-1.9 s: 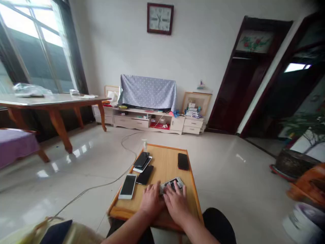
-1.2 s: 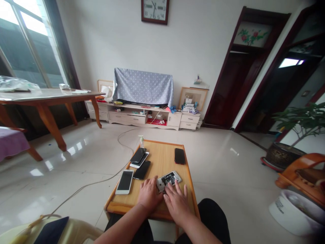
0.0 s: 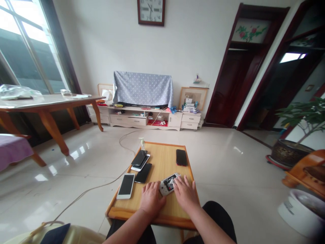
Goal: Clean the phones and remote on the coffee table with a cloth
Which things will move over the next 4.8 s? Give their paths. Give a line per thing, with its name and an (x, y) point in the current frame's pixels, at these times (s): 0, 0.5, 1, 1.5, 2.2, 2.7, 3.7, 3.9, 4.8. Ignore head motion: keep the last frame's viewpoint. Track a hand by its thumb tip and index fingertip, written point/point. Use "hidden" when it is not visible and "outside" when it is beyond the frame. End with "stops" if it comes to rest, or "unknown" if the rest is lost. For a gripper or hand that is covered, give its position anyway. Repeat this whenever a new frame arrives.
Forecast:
small pump spray bottle: (142, 144) (142, 144) (142, 144) (142, 144) (142, 144) (147, 140) (183, 181) stops
light grey cleaning cloth: (176, 182) (176, 175) (172, 172) (171, 171) (171, 171) (172, 171) (174, 173) (174, 172) (178, 158)
white phone with black patterned back: (169, 184) (169, 174) (168, 169) (170, 166) stops
left hand: (164, 197)/(162, 184) (163, 186)/(161, 180) (162, 181)/(161, 174) (156, 161)/(154, 157) (149, 142)/(147, 139) (154, 139)/(154, 137) (170, 175)/(172, 175) (170, 173)/(172, 168) (177, 157)/(176, 159)
right hand: (176, 185)/(173, 179) (180, 176)/(176, 171) (176, 169)/(175, 167) (174, 168)/(175, 165) (175, 166)/(175, 163) (176, 165)/(177, 161) (177, 179)/(179, 173) (180, 180)/(181, 176) (183, 179)/(182, 179)

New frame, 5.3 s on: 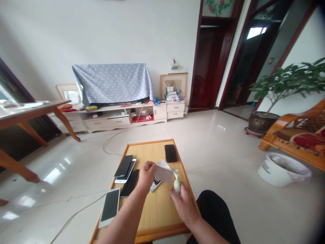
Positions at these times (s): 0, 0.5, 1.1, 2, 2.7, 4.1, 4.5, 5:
small pump spray bottle: (177, 184) (174, 186) (171, 189) (162, 189) (160, 186) (156, 192) (157, 188) (158, 188)
light grey cleaning cloth: (164, 171) (162, 184) (158, 179) (150, 183) stops
left hand: (156, 165)/(155, 167) (154, 180)/(155, 176) (147, 171)/(147, 169) (150, 199)/(151, 196) (148, 198)/(148, 201) (148, 199)/(149, 203) (152, 203)/(150, 210) (153, 203)/(150, 210)
right hand: (172, 190)/(172, 185) (170, 188)/(168, 188) (165, 192)/(165, 193) (154, 184)/(160, 170) (149, 183)/(156, 170) (147, 188)/(149, 177) (147, 183)/(148, 174) (148, 182)/(149, 174)

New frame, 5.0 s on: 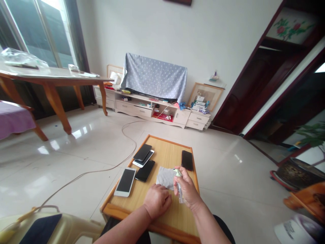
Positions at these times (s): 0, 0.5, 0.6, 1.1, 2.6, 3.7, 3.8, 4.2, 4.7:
small pump spray bottle: (179, 186) (179, 188) (180, 188) (177, 190) (170, 190) (178, 192) (178, 192) (177, 191) (175, 190)
left hand: (169, 197)/(166, 201) (170, 197)/(165, 202) (170, 197)/(165, 202) (170, 214)/(165, 218) (170, 216)/(165, 218) (171, 216)/(165, 219) (171, 216)/(165, 219) (171, 211)/(166, 215) (168, 203)/(169, 187)
right hand: (176, 176)/(176, 168) (180, 173)/(177, 177) (185, 171)/(178, 180) (179, 174)/(175, 186) (170, 174)/(168, 185) (180, 173)/(177, 184) (180, 173)/(178, 184) (179, 170)/(175, 183) (169, 173)/(171, 180)

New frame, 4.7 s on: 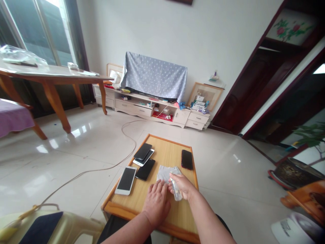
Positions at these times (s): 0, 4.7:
small pump spray bottle: (176, 188) (150, 137)
right hand: (170, 172)/(171, 178) (167, 158)/(167, 155)

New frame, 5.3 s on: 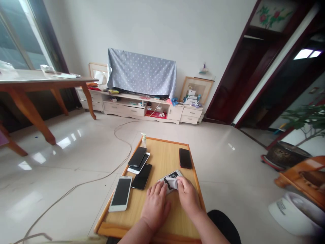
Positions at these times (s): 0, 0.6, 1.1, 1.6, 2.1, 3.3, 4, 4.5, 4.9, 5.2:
white phone with black patterned back: (170, 180) (173, 179) (171, 181) (174, 177) (169, 182) hidden hidden hidden hidden (176, 196)
right hand: (179, 182)/(175, 179) (171, 180)/(167, 182) (175, 183)/(172, 181) (169, 185)/(166, 177) (172, 177)/(171, 171) (170, 184)/(169, 177) (164, 196)/(158, 192) unknown

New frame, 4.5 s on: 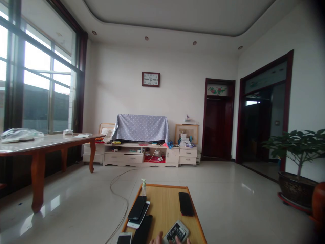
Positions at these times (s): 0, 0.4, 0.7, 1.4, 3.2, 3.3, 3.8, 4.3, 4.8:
light grey cleaning cloth: hidden hidden hidden (182, 237) hidden hidden hidden hidden (189, 231)

